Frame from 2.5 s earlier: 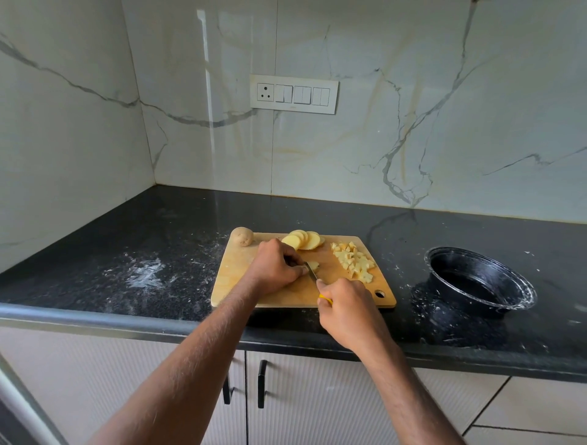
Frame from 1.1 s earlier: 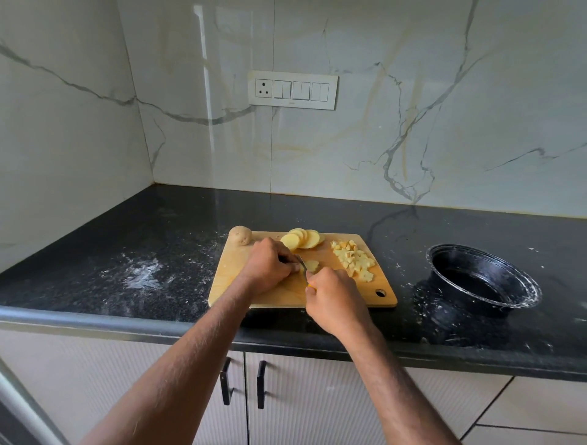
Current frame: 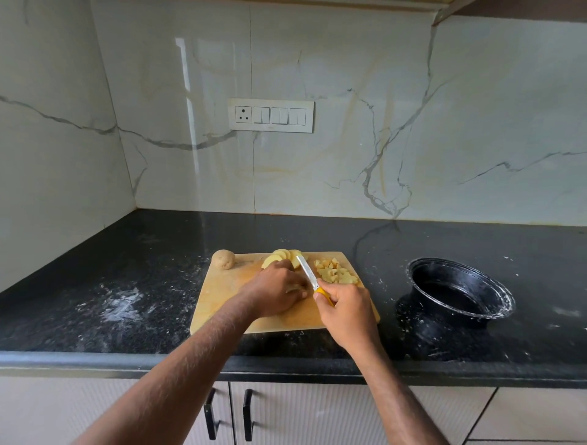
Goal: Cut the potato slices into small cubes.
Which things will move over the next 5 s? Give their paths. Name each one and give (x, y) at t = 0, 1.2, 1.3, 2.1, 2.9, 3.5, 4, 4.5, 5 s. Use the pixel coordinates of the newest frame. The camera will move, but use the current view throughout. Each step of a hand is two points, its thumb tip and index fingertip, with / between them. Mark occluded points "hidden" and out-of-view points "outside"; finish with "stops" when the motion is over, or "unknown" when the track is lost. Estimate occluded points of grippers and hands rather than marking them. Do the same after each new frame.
small knife with yellow handle: (315, 282) (313, 303) (314, 300) (304, 298) (310, 305) (306, 299) (317, 293) (301, 297) (299, 296)
left hand: (307, 290)/(310, 279) (291, 295)/(288, 278) (303, 299)/(293, 281) (300, 290)/(289, 275) (297, 288)/(287, 272) (299, 288)/(288, 272) (296, 295)/(287, 281) (296, 292)/(287, 283) (295, 291)/(287, 278)
right hand: (316, 292)/(317, 277) (313, 310)/(313, 291) (316, 306)/(315, 285) (305, 302)/(305, 288) (316, 316)/(315, 315) (309, 309)/(308, 293) (318, 302)/(317, 293) (301, 303)/(303, 287) (301, 303)/(301, 297)

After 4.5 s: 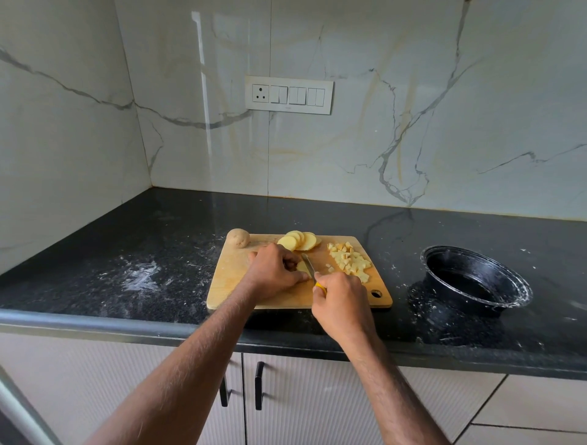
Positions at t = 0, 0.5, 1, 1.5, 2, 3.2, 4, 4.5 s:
small knife with yellow handle: (315, 277) (313, 276) (310, 272) (319, 280) (318, 277) (345, 271) (316, 276) (309, 276)
right hand: (315, 282)/(317, 268) (314, 282)/(315, 277) (311, 287)/(308, 279) (324, 291)/(322, 284) (321, 285)/(319, 269) (351, 277)/(346, 264) (317, 282)/(318, 268) (311, 282)/(314, 266)

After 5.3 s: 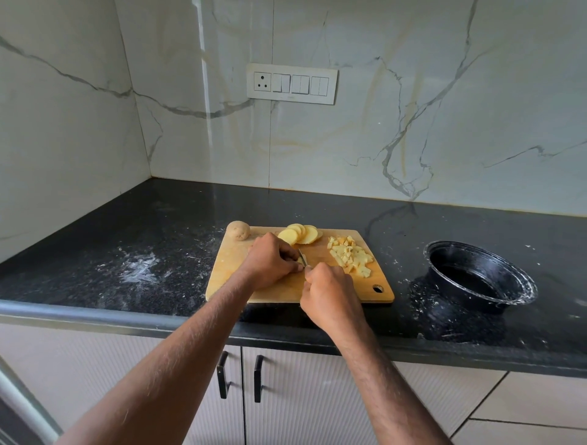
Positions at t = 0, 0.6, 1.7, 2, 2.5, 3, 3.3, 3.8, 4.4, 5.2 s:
small knife with yellow handle: (306, 265) (313, 273) (339, 254) (337, 247) (333, 257) (321, 262) (315, 274) (340, 260) (337, 247) (335, 250)
round yellow potato slice: (288, 237) (288, 237) (288, 237) (288, 237) (288, 237) (288, 237) (288, 237) (288, 236) (286, 236) (300, 264)
left hand: (299, 265)/(299, 256) (301, 265)/(298, 256) (312, 267)/(303, 259) (311, 267)/(301, 259) (305, 266)/(301, 252) (278, 254)/(287, 237) (275, 254)/(285, 237) (278, 254)/(288, 240) (290, 243)/(277, 226) (302, 272)/(301, 242)
right hand: (308, 278)/(306, 272) (320, 282)/(320, 286) (342, 259)/(341, 252) (339, 250)/(340, 252) (337, 260)/(337, 269) (325, 269)/(322, 260) (320, 280)/(317, 264) (344, 266)/(341, 256) (338, 257)/(340, 247) (334, 259)/(336, 245)

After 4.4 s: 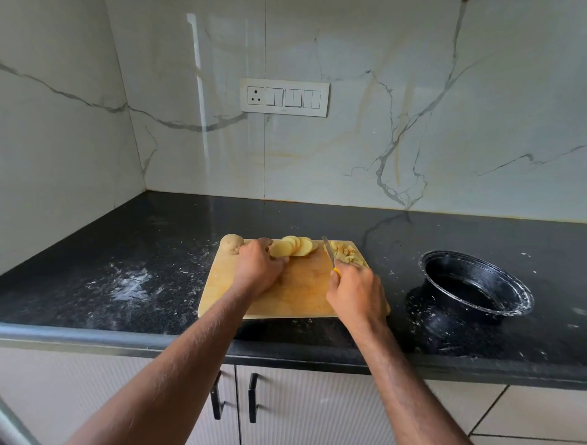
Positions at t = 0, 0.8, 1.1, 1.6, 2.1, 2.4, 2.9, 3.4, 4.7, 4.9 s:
small knife with yellow handle: (332, 260) (330, 263) (321, 274) (314, 276) (311, 281) (308, 282) (303, 275) (313, 292) (299, 275) (301, 279)
round yellow potato slice: (281, 249) (294, 277) (294, 276) (293, 279) (294, 275) stops
left hand: (285, 255)/(271, 238) (296, 285)/(296, 255) (302, 283)/(297, 271) (298, 284)/(294, 267) (300, 279)/(292, 266) stops
right hand: (333, 270)/(335, 259) (329, 272)/(330, 257) (321, 282)/(322, 266) (313, 282)/(314, 271) (311, 286)/(312, 269) (308, 288)/(309, 273) (305, 286)/(305, 280) (319, 308)/(315, 300) (300, 284)/(299, 278) (304, 291)/(303, 286)

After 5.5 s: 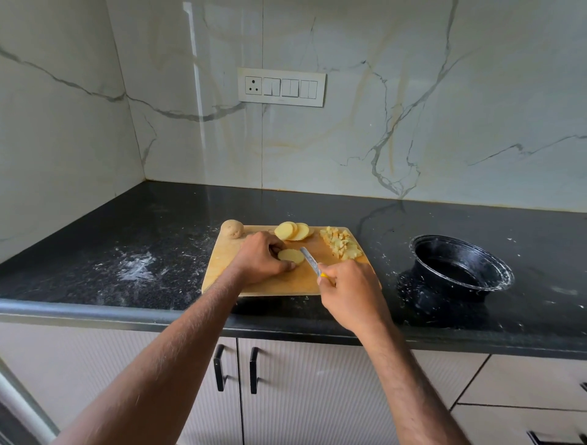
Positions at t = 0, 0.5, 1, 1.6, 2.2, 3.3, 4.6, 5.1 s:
small knife with yellow handle: (316, 266) (299, 264) (292, 257) (300, 266) (329, 263) (309, 264) (303, 264) (301, 261)
left hand: (294, 262)/(285, 251) (292, 261)/(283, 251) (290, 262)/(283, 257) (286, 258)/(283, 245) (291, 257)/(307, 248) (299, 256)/(295, 256) (291, 256)/(290, 261) (290, 256)/(290, 258)
right hand: (323, 273)/(319, 264) (300, 271)/(301, 256) (296, 265)/(295, 262) (304, 273)/(304, 278) (332, 270)/(334, 256) (309, 269)/(310, 255) (308, 272)/(306, 270) (306, 271)/(303, 277)

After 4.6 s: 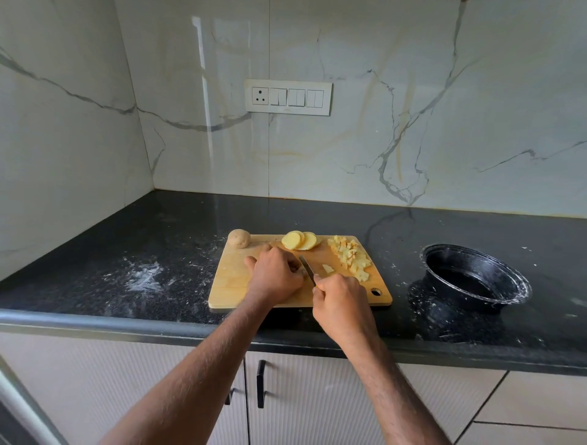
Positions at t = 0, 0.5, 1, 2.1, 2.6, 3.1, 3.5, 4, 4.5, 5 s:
small knife with yellow handle: (311, 275) (309, 272) (327, 273) (307, 275) (315, 274) (341, 272) (318, 275) (307, 274) (304, 271) (307, 278)
half slice of potato: hidden hidden hidden hidden hidden (285, 259) (294, 271) stops
left hand: (298, 267)/(298, 272) (298, 266)/(297, 269) (299, 269)/(297, 273) (295, 265)/(298, 267) (287, 253)/(292, 253) (290, 263)/(278, 256) (294, 278)/(291, 262) (302, 275)/(292, 273) (298, 272)/(294, 270) (297, 273)/(296, 268)
right hand: (316, 284)/(314, 281) (314, 282)/(311, 289) (330, 284)/(329, 280) (313, 286)/(309, 286) (319, 284)/(318, 274) (344, 280)/(342, 272) (318, 281)/(319, 269) (310, 281)/(310, 268) (306, 282)/(305, 279) (311, 290)/(308, 286)

